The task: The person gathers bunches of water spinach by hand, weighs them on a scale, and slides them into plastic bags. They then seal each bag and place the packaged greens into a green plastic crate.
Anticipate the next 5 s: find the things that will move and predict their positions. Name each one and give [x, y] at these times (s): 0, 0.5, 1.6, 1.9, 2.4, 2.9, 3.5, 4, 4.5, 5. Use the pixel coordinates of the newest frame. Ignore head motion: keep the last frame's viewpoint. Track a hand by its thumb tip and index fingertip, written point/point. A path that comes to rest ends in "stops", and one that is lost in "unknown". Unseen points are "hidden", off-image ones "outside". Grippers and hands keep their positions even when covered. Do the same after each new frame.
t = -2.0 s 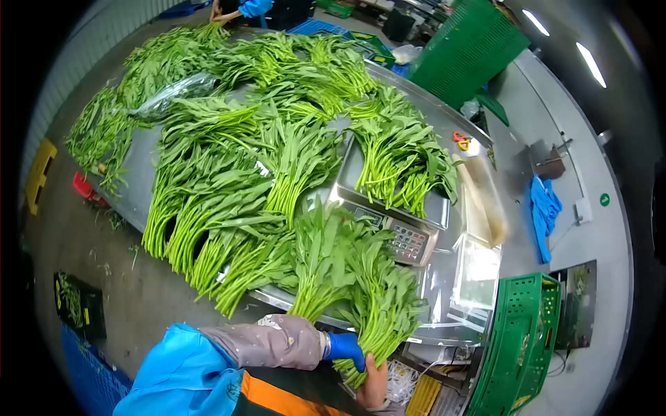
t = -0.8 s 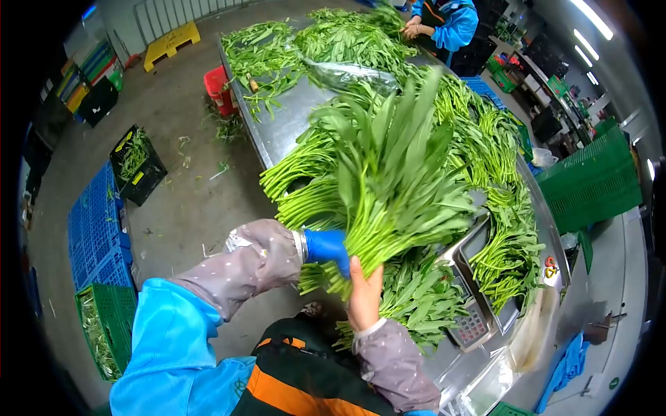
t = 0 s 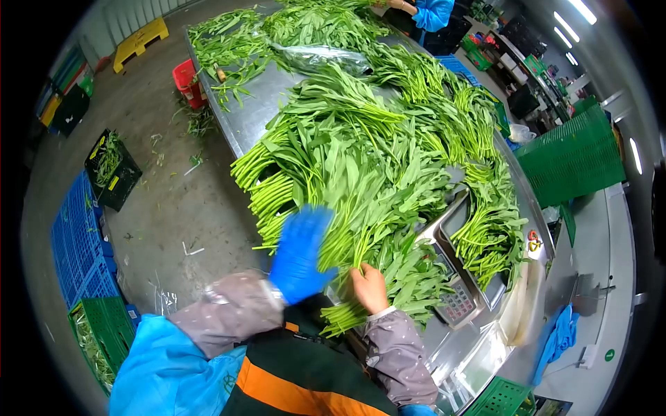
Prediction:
bunch of water spinach: [487, 237] [487, 237] [487, 237] [487, 237] [495, 236] [563, 308] [472, 346] [470, 346] [464, 344] [464, 342]
bunch of water spinach: [401, 286] [401, 286] [384, 286] [377, 267] stops
stained translucent plastic sheet: [522, 302] [522, 302] [525, 299] [515, 330] [430, 367] [430, 367] [430, 367] [442, 368] stops
left hand: [333, 267]/[331, 212] [338, 262]/[355, 228] [399, 335]/[407, 315] [468, 267]/[452, 228] [505, 234]/[497, 209] [545, 334]/[556, 297] [460, 355]/[473, 326] [485, 341]/[484, 329] [487, 328]/[481, 318] [479, 327]/[479, 320]
right hand: [351, 265]/[355, 270] [415, 270]/[412, 282] [512, 318]/[520, 311] [522, 341]/[527, 334] [515, 244]/[498, 245] [551, 328]/[554, 319] [464, 363]/[464, 358] [450, 386]/[457, 379] [453, 393]/[456, 387] [457, 404]/[462, 393]

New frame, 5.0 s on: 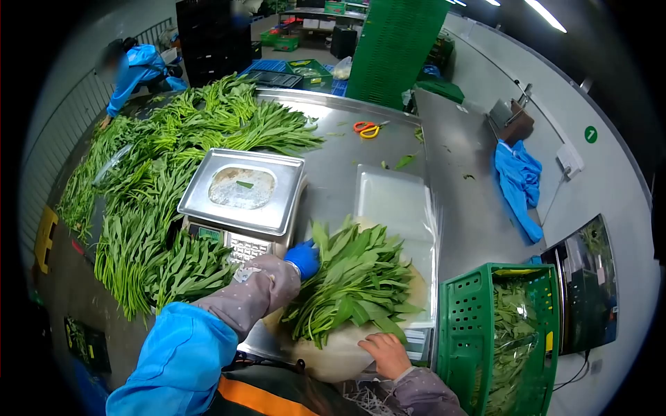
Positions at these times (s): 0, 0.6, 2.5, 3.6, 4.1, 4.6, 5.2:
bunch of water spinach: [349, 281] [360, 288] hidden [379, 376] hidden hidden [334, 325]
stained translucent plastic sheet: [349, 328] [352, 317] hidden [390, 370] hidden hidden [495, 284]
clear plastic bag: [395, 218] [395, 218] hidden [357, 260] hidden hidden [353, 305]
left hand: [320, 257]/[321, 249] [340, 267]/[336, 265] [359, 285]/[354, 284] [344, 330]/[370, 304] [371, 389]/[381, 364] unknown
right hand: [377, 357]/[362, 343] [364, 342]/[358, 337] [349, 321]/[353, 288] [401, 407]/[393, 392] [313, 328]/[314, 320] unknown

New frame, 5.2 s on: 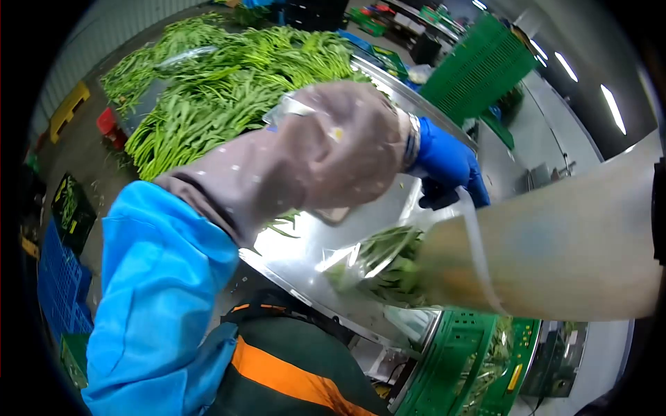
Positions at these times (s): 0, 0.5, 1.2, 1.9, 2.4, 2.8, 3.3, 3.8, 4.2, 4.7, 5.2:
bunch of water spinach: [401, 265] [400, 258] [352, 285] [344, 288] [337, 295] [340, 294] [393, 261] [354, 290] [358, 291] [404, 306] [540, 360]
stained translucent plastic sheet: [541, 250] [428, 185] stops
clear plastic bag: [406, 260] [421, 247] [345, 297] [333, 302] [328, 307] [330, 313] [404, 259] [350, 295] [355, 299] [426, 326] [546, 358]
left hand: [453, 191]/[479, 211] [453, 165]/[483, 180] [260, 340]/[261, 341] [252, 343]/[257, 334] [258, 322]/[274, 325] [270, 315]/[276, 315] [423, 116]/[411, 129] [301, 300]/[293, 285] [313, 343]/[343, 331] [457, 311]/[480, 296] [424, 291]/[445, 273]

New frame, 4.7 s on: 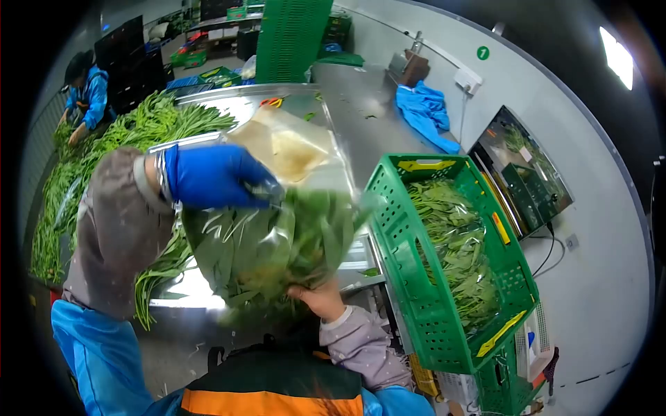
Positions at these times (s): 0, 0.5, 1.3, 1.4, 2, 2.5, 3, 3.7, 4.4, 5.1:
bunch of water spinach: [276, 244] [499, 193] hidden hidden hidden hidden hidden hidden hidden hidden
bunch of water spinach: [164, 265] [164, 265] [164, 265] [164, 265] [156, 260] [159, 255] [116, 184] [135, 167] stops
clear plastic bag: [276, 244] [502, 187] hidden hidden hidden hidden hidden hidden hidden hidden
left hand: [254, 209]/[278, 182] [268, 219]/[281, 193] [228, 299]/[227, 286] [192, 296]/[188, 286] [145, 299]/[137, 293] [156, 289]/[156, 276] [106, 263]/[115, 259] [97, 277]/[95, 285] [102, 280]/[106, 281] [98, 270]/[104, 266]
right hand: [288, 292]/[298, 253] [513, 200]/[516, 200] [393, 209]/[400, 190] [359, 199]/[364, 178] [134, 288]/[138, 289] [142, 286]/[149, 283] [111, 215]/[117, 202] [160, 200]/[164, 197] [118, 296]/[122, 290] [99, 266]/[104, 271]

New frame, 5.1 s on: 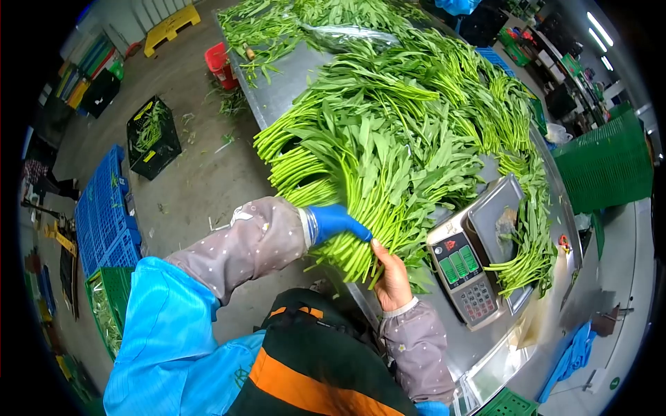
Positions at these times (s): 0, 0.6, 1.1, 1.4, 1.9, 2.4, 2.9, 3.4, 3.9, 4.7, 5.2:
large bunch of water spinach: [377, 203] [367, 196] [370, 188] [371, 193] [372, 193] [374, 190] [375, 185] [386, 178] [392, 205] [372, 193] [400, 206]
small handful of water spinach: hidden [393, 227] [454, 212] [593, 202] [518, 230] [518, 230] [518, 230] [518, 230] [518, 230] [518, 230] hidden
small handful of water spinach: hidden hidden hidden hidden hidden hidden hidden hidden hidden [444, 244] [522, 228]
left hand: [367, 237]/[372, 229] [363, 237]/[370, 230] [351, 247]/[344, 237] [353, 248]/[347, 236] [353, 247]/[353, 232] [352, 247]/[349, 237] [354, 236]/[359, 231] [376, 235]/[384, 218] [382, 260]/[388, 252] [372, 245]/[379, 230] [386, 261]/[389, 244]
right hand: [377, 242]/[369, 241] [376, 245]/[374, 241] [465, 233]/[456, 231] [570, 219]/[567, 217] [503, 262]/[521, 257] [355, 282]/[350, 268] [421, 252]/[417, 243] [433, 266]/[443, 254] [397, 275]/[391, 270] [448, 273]/[442, 276] [523, 242]/[518, 245]

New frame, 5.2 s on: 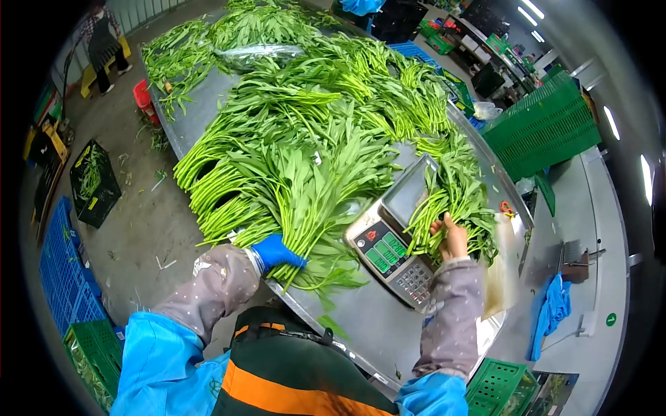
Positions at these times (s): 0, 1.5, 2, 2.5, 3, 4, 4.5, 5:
large bunch of water spinach: [312, 208] [310, 221] [285, 217] stops
bunch of water spinach: [458, 208] [458, 208] [458, 208] [464, 217] [547, 255] [478, 311] [489, 334] [441, 412]
stained translucent plastic sheet: [497, 270] [508, 269] [517, 303] [497, 301] [497, 301] [468, 338] [480, 346] [420, 402]
left hand: [305, 262]/[306, 246] [311, 296]/[305, 276] [425, 268]/[408, 218] [462, 219]/[436, 183] [527, 291]/[529, 253] [454, 291]/[455, 279] [472, 314]/[480, 304] [449, 408]/[450, 404]
right hand: [449, 216]/[445, 220] [477, 300]/[493, 288] [490, 318]/[491, 314] [489, 242]/[474, 248] [536, 279]/[530, 272] [477, 360]/[476, 350] [481, 366]/[480, 363] outside/[451, 385]

